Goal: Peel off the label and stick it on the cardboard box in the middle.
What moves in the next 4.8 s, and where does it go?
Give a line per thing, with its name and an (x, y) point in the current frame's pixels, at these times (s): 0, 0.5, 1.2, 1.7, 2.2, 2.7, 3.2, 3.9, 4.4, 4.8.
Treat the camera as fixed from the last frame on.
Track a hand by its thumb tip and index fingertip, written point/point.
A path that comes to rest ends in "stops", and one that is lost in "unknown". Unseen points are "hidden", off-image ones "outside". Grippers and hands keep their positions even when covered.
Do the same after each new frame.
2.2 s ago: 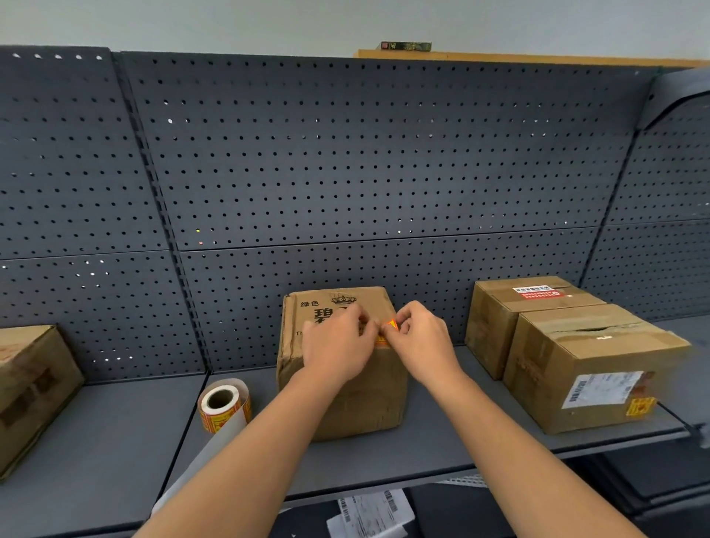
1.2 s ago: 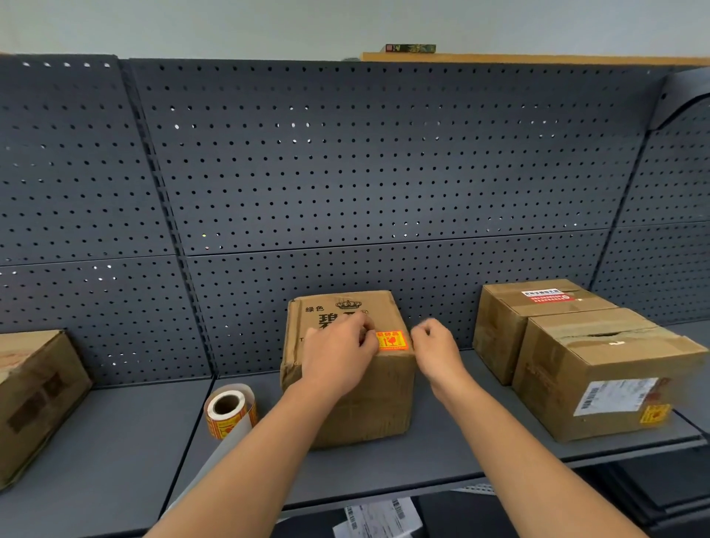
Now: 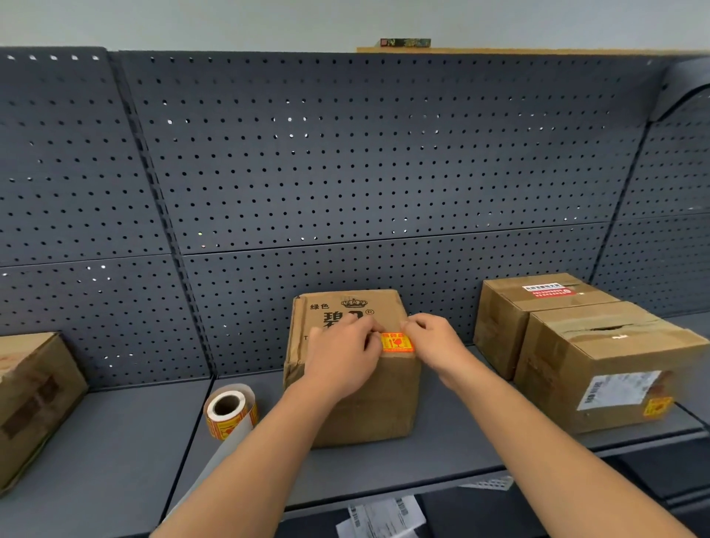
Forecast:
baby wipes cardboard box: (354, 371) (354, 371) (354, 371) (354, 371) (353, 369) (399, 360) (389, 369) (386, 366) (380, 348) (361, 371)
yellow and red fragile label: (396, 343) (394, 341) (394, 341) (392, 335) (394, 336) (356, 330) hidden hidden hidden hidden
left hand: (377, 326)/(382, 324) (383, 327)/(380, 328) (393, 333)/(385, 326) (345, 301)/(357, 295) (303, 321)/(296, 323) (324, 377)/(342, 386) (318, 389)/(337, 390) (330, 334)/(328, 311) (301, 361)/(303, 346) (288, 406)/(302, 406)
right hand: (405, 322)/(397, 336) (394, 318)/(392, 339) (401, 323)/(390, 338) (405, 314)/(407, 348) (384, 329)/(383, 328) (363, 302)/(371, 288) (316, 349)/(327, 336) (427, 315)/(434, 322) (346, 311)/(356, 313) (279, 362)/(296, 365)

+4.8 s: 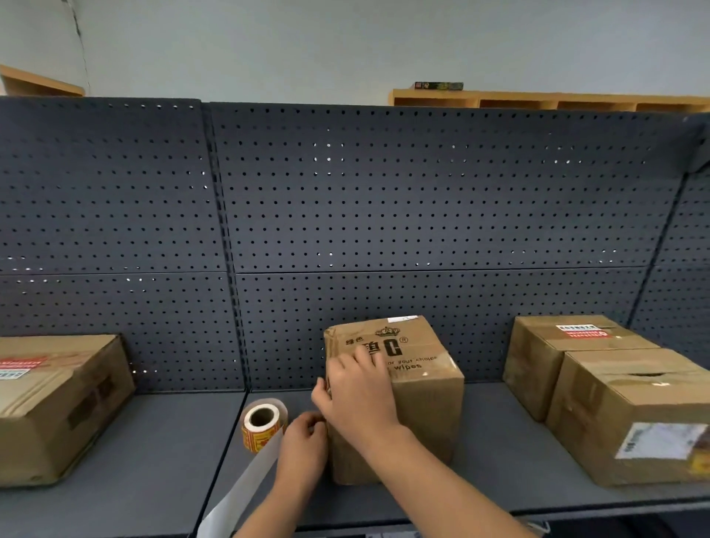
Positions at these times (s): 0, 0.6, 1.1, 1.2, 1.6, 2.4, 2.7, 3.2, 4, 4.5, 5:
roll of yellow labels with backing strip: (263, 426) (262, 423) (254, 425) (253, 425) (252, 426) (251, 410) stops
left hand: (321, 424)/(334, 425) (288, 432)/(295, 423) (267, 446)/(272, 427) (262, 448)/(268, 427) (256, 459)/(265, 432) (270, 431)/(276, 435) (266, 432)/(270, 437) (269, 432)/(278, 430) (265, 431)/(273, 430) (268, 432)/(273, 429) (248, 439)/(252, 439)
right hand: (321, 379)/(334, 384) (321, 364)/(321, 368) (286, 411)/(281, 411) (279, 420)/(271, 413) (272, 440)/(276, 435) (271, 434)/(263, 430) (275, 425)/(274, 422) (270, 425)/(273, 425) (271, 421)/(270, 425) (270, 423)/(271, 430) (283, 413)/(280, 422)

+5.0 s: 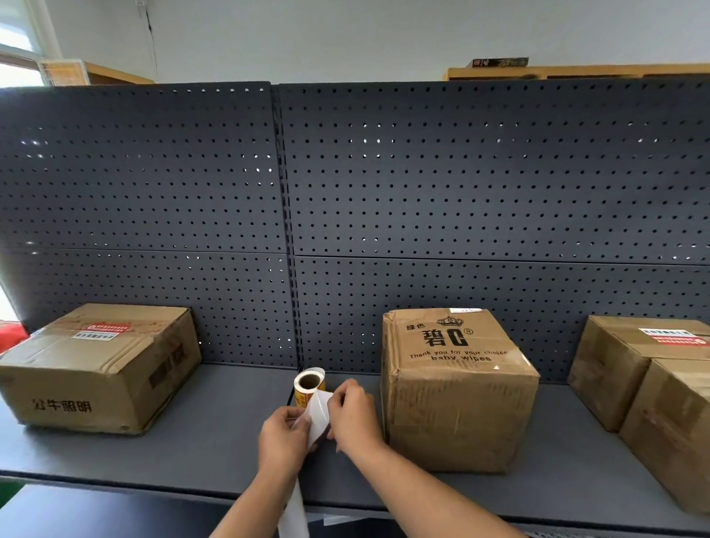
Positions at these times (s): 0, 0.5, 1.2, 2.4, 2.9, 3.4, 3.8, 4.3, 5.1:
yellow and red fragile label: (325, 399) (329, 383) (323, 374) (314, 353) (402, 319) (495, 332) (508, 351) (509, 357) (506, 358)
left hand: (304, 416)/(307, 415) (300, 427)/(306, 414) (312, 366)/(320, 368) (309, 352)/(307, 350) (393, 314)/(362, 301) (486, 319)/(460, 301) (499, 337)/(475, 327) (506, 341)/(479, 332) (498, 347)/(477, 337)
right hand: (337, 394)/(334, 403) (338, 374)/(339, 380) (320, 375)/(325, 375) (327, 347)/(329, 353) (415, 311)/(427, 297) (507, 329)/(513, 328) (517, 349)/(520, 346) stops

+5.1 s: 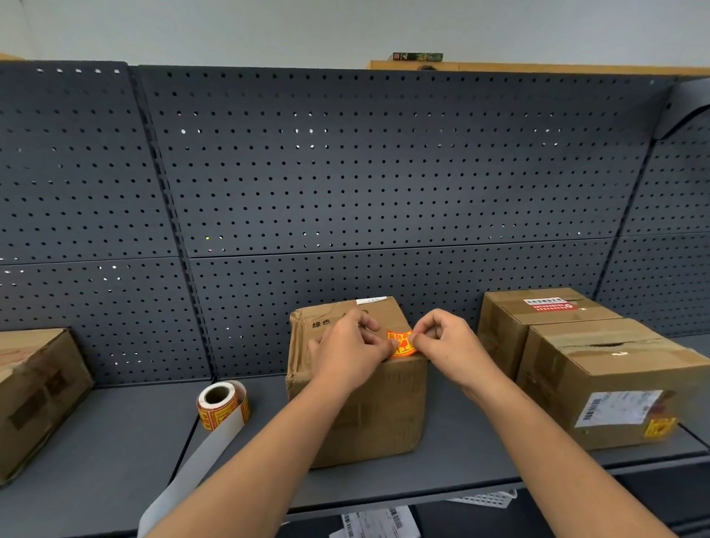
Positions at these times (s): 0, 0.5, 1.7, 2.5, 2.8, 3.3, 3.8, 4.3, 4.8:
left hand: (393, 333)/(375, 325) (393, 333)/(383, 327) (386, 335)/(394, 332) (393, 336)/(393, 338) (397, 323)/(384, 331) (391, 328)/(392, 323) (402, 340)/(395, 321) (399, 347)/(402, 324) (383, 324)/(383, 319)
right hand: (412, 335)/(413, 333) (404, 329)/(414, 334) (417, 340)/(425, 360) (395, 326)/(413, 347) (398, 325)/(409, 347) (396, 322)/(406, 347) (406, 323)/(407, 354) (410, 330)/(403, 358) (398, 319)/(402, 352)

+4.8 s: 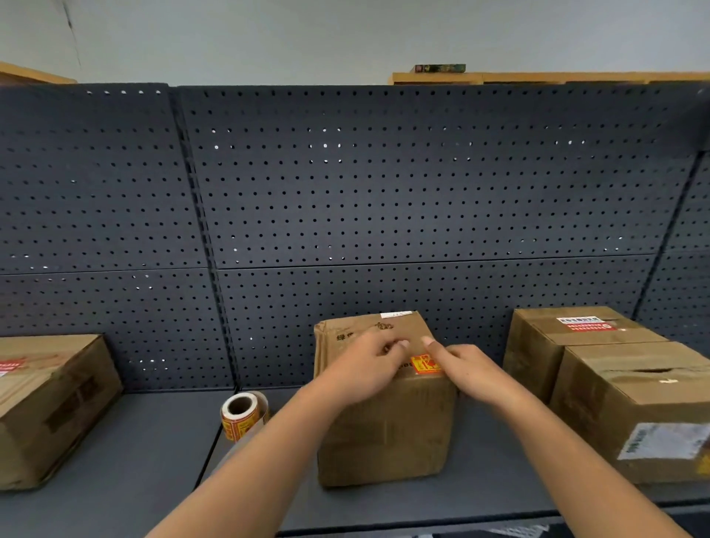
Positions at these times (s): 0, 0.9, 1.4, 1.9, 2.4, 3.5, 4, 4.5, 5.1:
baby wipes cardboard box: (385, 398) (377, 400) (374, 394) (373, 410) (376, 408) (467, 377) (484, 382) (499, 381) (500, 383)
yellow and red fragile label: (425, 364) (422, 367) (427, 437) (421, 475) (421, 474) (522, 430) (538, 437) (556, 436) (560, 439)
left hand: (410, 341)/(410, 335) (328, 352)/(334, 379) (333, 387)/(310, 337) (330, 444)/(308, 374) (320, 359)/(295, 339) (422, 335)/(407, 321) (445, 345)/(432, 327) (470, 340)/(440, 322) (459, 338)/(445, 343)
right hand: (425, 336)/(428, 370) (411, 337)/(406, 357) (429, 389)/(422, 369) (425, 447)/(430, 404) (437, 346)/(440, 336) (517, 320)/(508, 330) (534, 334)/(524, 334) (541, 333)/(542, 348) (516, 337)/(512, 320)

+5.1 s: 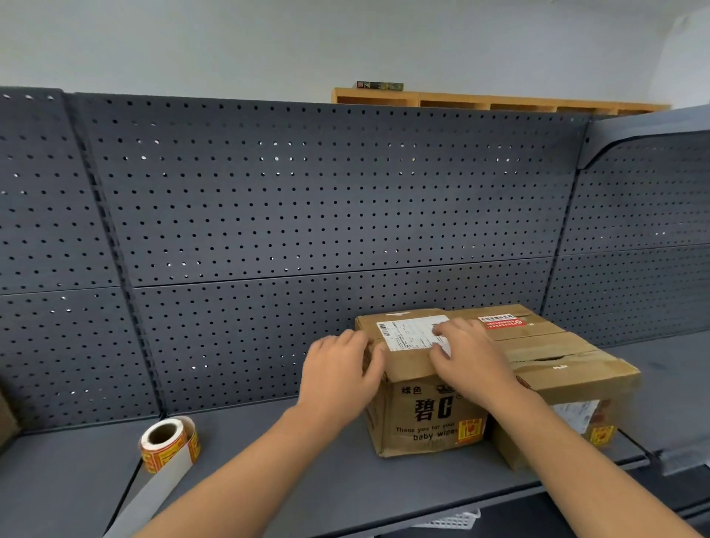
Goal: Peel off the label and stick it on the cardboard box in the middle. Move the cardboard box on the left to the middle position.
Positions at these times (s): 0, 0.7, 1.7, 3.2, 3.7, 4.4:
baby wipes cardboard box: (422, 383) (448, 368) stops
yellow and red fragile label: (470, 429) (452, 437) stops
cardboard box with red seal and 公牛照明 print: (6, 422) (6, 422) (6, 422) outside outside (252, 421)
left hand: (379, 344)/(370, 349) (210, 433)/(214, 396) outside outside outside (175, 406)/(155, 384)
right hand: (433, 338)/(432, 323) (291, 405)/(293, 372) outside outside (61, 366)/(48, 371) (327, 374)/(313, 377)

